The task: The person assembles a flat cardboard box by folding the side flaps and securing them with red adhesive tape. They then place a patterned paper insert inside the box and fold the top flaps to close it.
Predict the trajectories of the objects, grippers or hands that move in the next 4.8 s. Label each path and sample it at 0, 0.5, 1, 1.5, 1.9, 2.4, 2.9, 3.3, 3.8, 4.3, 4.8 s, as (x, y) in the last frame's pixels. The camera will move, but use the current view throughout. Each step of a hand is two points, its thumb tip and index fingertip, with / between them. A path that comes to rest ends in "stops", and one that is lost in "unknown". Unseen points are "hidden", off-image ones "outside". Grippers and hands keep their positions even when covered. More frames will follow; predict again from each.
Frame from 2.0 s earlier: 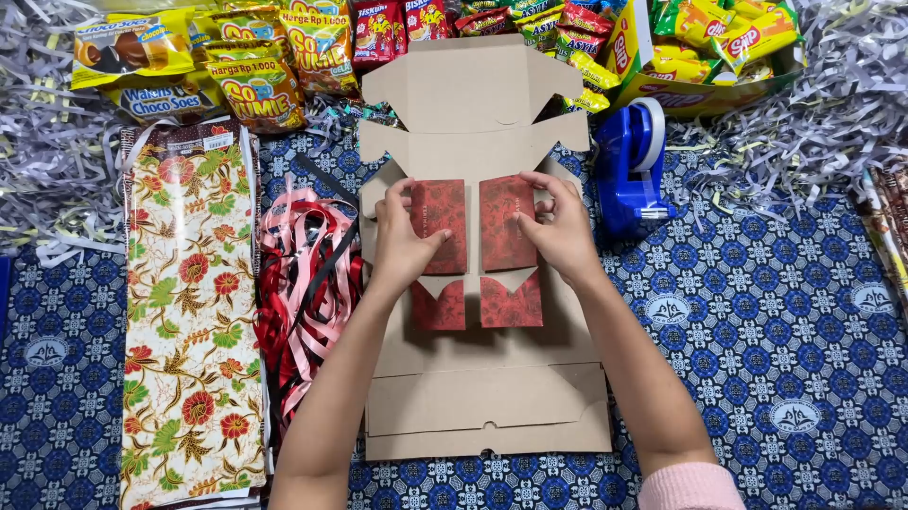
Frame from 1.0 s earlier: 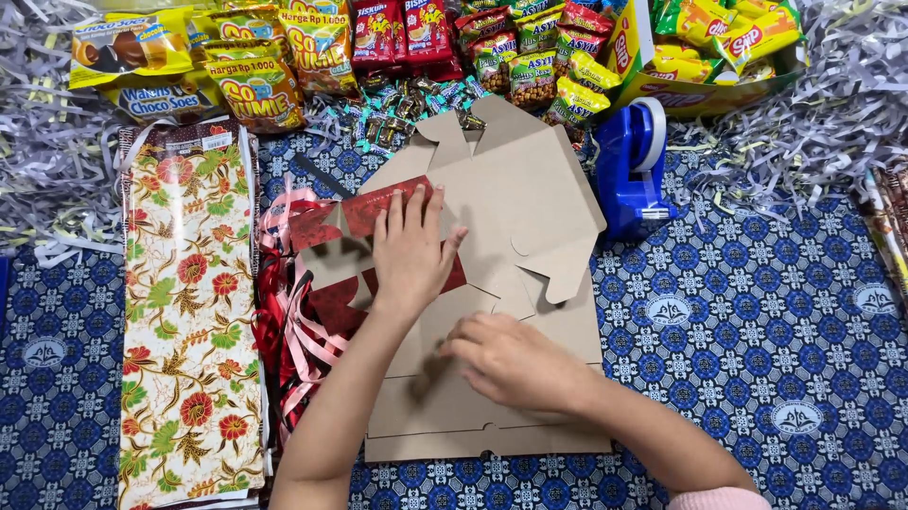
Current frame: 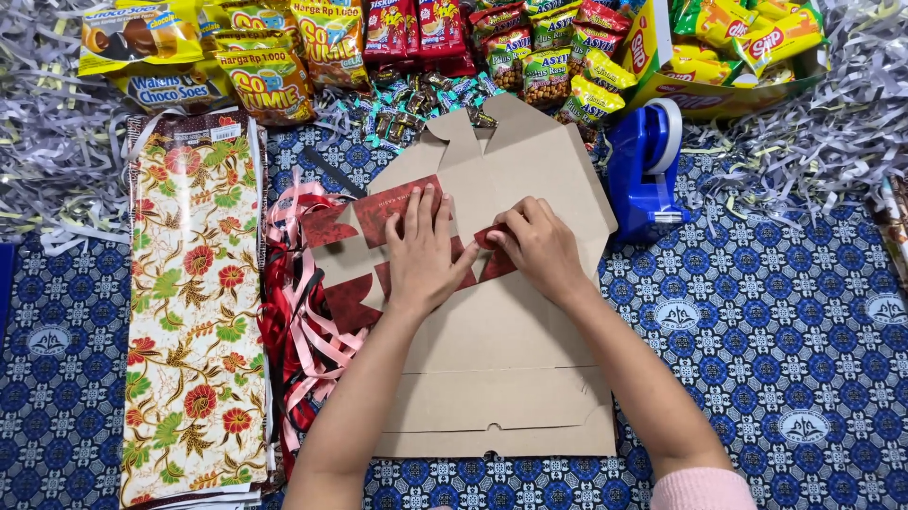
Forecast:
left hand: (477, 245)/(447, 200) (491, 262)/(447, 199) stops
right hand: (492, 232)/(501, 225) (492, 237)/(504, 222) (484, 285)/(497, 236) (483, 277)/(497, 238) (502, 266)/(499, 241) (485, 287)/(491, 241) (508, 263)/(502, 246) (485, 280)/(496, 243) (509, 268)/(493, 220) (510, 236)/(493, 214) (473, 197)/(468, 144)

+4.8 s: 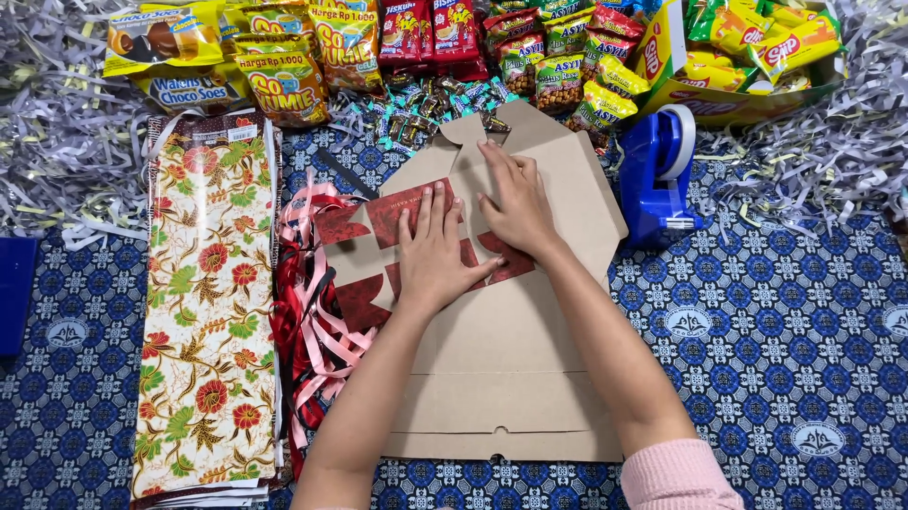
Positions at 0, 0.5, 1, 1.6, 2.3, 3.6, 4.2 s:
right hand: (483, 199)/(480, 147) (499, 200)/(473, 181) (475, 198)/(463, 182) (495, 198)/(481, 174) (478, 202)/(452, 182) (499, 195)/(493, 148) (511, 200)/(513, 141)

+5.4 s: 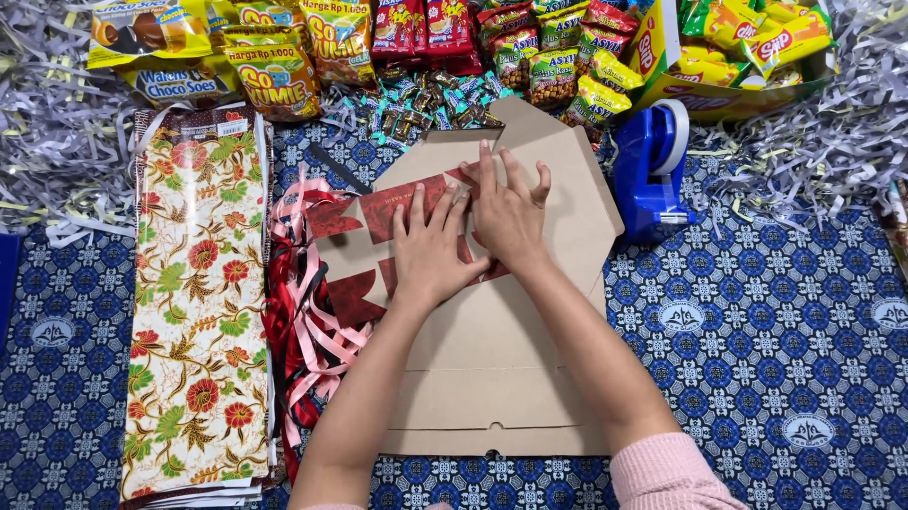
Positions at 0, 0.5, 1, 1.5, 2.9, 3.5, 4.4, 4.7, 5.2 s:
cardboard box blank with red patterned flaps: (470, 227) (471, 227) (469, 227) (471, 227) (472, 226) (476, 224) (488, 187) (479, 205) (483, 221)
left hand: (487, 262)/(464, 196) (487, 260)/(464, 195) (488, 262)/(461, 200) (487, 263)/(462, 196) (496, 257)/(464, 195) (496, 256)/(478, 222) (447, 230)/(452, 242) (399, 188)/(421, 194) (445, 237)/(468, 219)
right hand: (488, 191)/(480, 148) (488, 185)/(509, 142) (465, 201)/(459, 158) (486, 189)/(495, 146) (507, 187)/(523, 137) (571, 178)/(587, 128) (584, 251)/(586, 220) (555, 327)/(550, 278) (494, 299)/(477, 266)

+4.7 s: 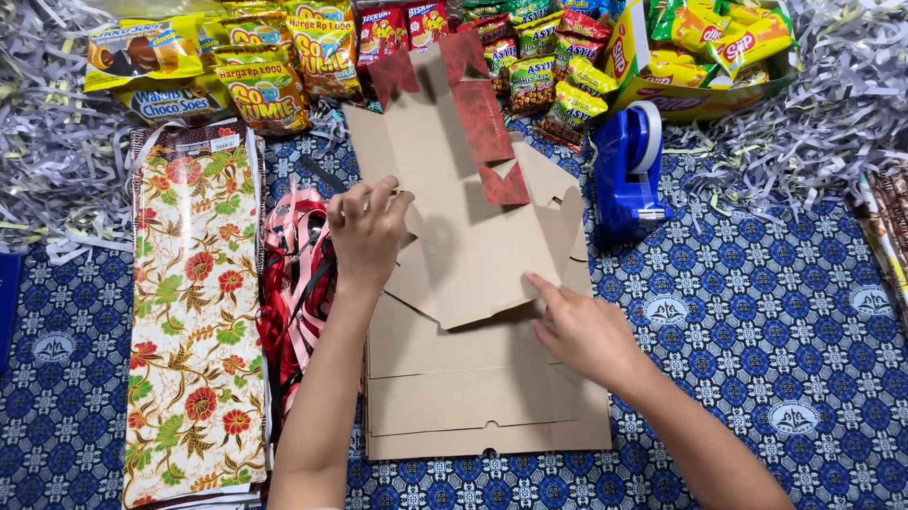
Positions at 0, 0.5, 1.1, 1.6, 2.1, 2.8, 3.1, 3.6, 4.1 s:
cardboard box blank with red patterned flaps: (461, 210) (465, 225) (462, 229) (466, 229) (470, 229) (471, 210) (471, 199) stops
left hand: (384, 196)/(405, 201) (428, 241)/(450, 223) (472, 324)/(474, 283) (478, 363)/(502, 338) (476, 363)/(484, 324) (477, 255)/(474, 254) (471, 212)/(473, 203) (460, 209)/(465, 173) (476, 232)/(461, 191)
right hand: (538, 325)/(532, 278) (478, 300)/(461, 269) (509, 241)/(492, 202) (532, 215)/(538, 174) (541, 212)/(547, 184) (604, 174)/(576, 168) (575, 207)/(554, 196) (487, 234)/(474, 196) (482, 235)/(477, 198)

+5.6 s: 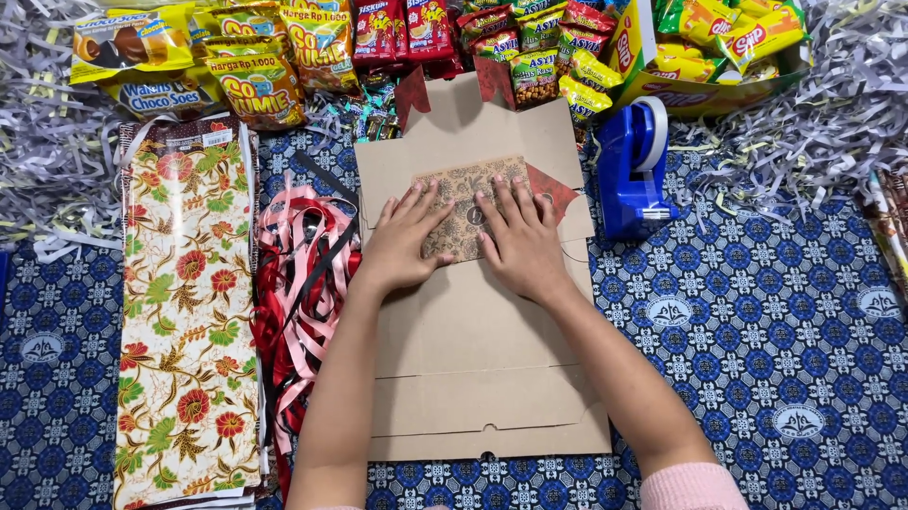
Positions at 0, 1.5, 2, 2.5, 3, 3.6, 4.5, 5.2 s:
left hand: (458, 262)/(454, 203) (464, 245)/(454, 209) (485, 248)/(454, 209) (487, 251)/(454, 211) (484, 251)/(454, 210) (485, 252)/(454, 209) (458, 264)/(451, 211) (468, 257)/(448, 213)
right hand: (480, 236)/(478, 196) (466, 245)/(478, 197) (473, 249)/(480, 197) (487, 247)/(483, 197) (499, 250)/(492, 188) (528, 247)/(498, 184) (527, 242)/(493, 198) (500, 245)/(486, 216)

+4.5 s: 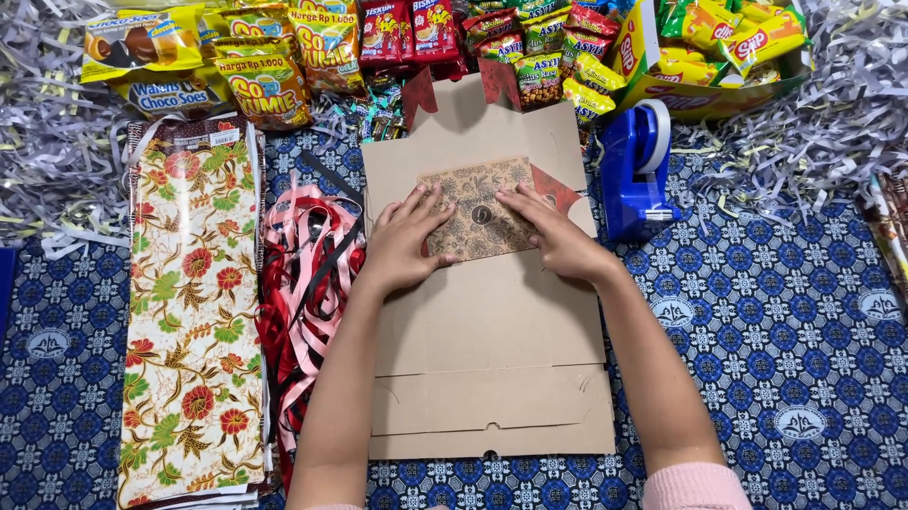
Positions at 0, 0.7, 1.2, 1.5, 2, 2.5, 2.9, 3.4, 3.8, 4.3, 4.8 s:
left hand: (461, 264)/(454, 212) (471, 257)/(451, 213) (484, 256)/(452, 215) (488, 256)/(452, 218) (486, 259)/(454, 213) (491, 259)/(457, 217) (484, 244)/(453, 211) (471, 226)/(420, 192) (471, 221)/(423, 202) (446, 214)/(421, 192) (436, 204)/(429, 197)
right hand: (530, 243)/(497, 199) (503, 246)/(489, 217) (497, 246)/(493, 222) (488, 253)/(493, 221) (486, 255)/(493, 221) (495, 254)/(488, 212) (509, 248)/(500, 201) (503, 217)/(546, 169) (502, 221)/(559, 167) (533, 215)/(587, 179) (541, 198)/(544, 196)

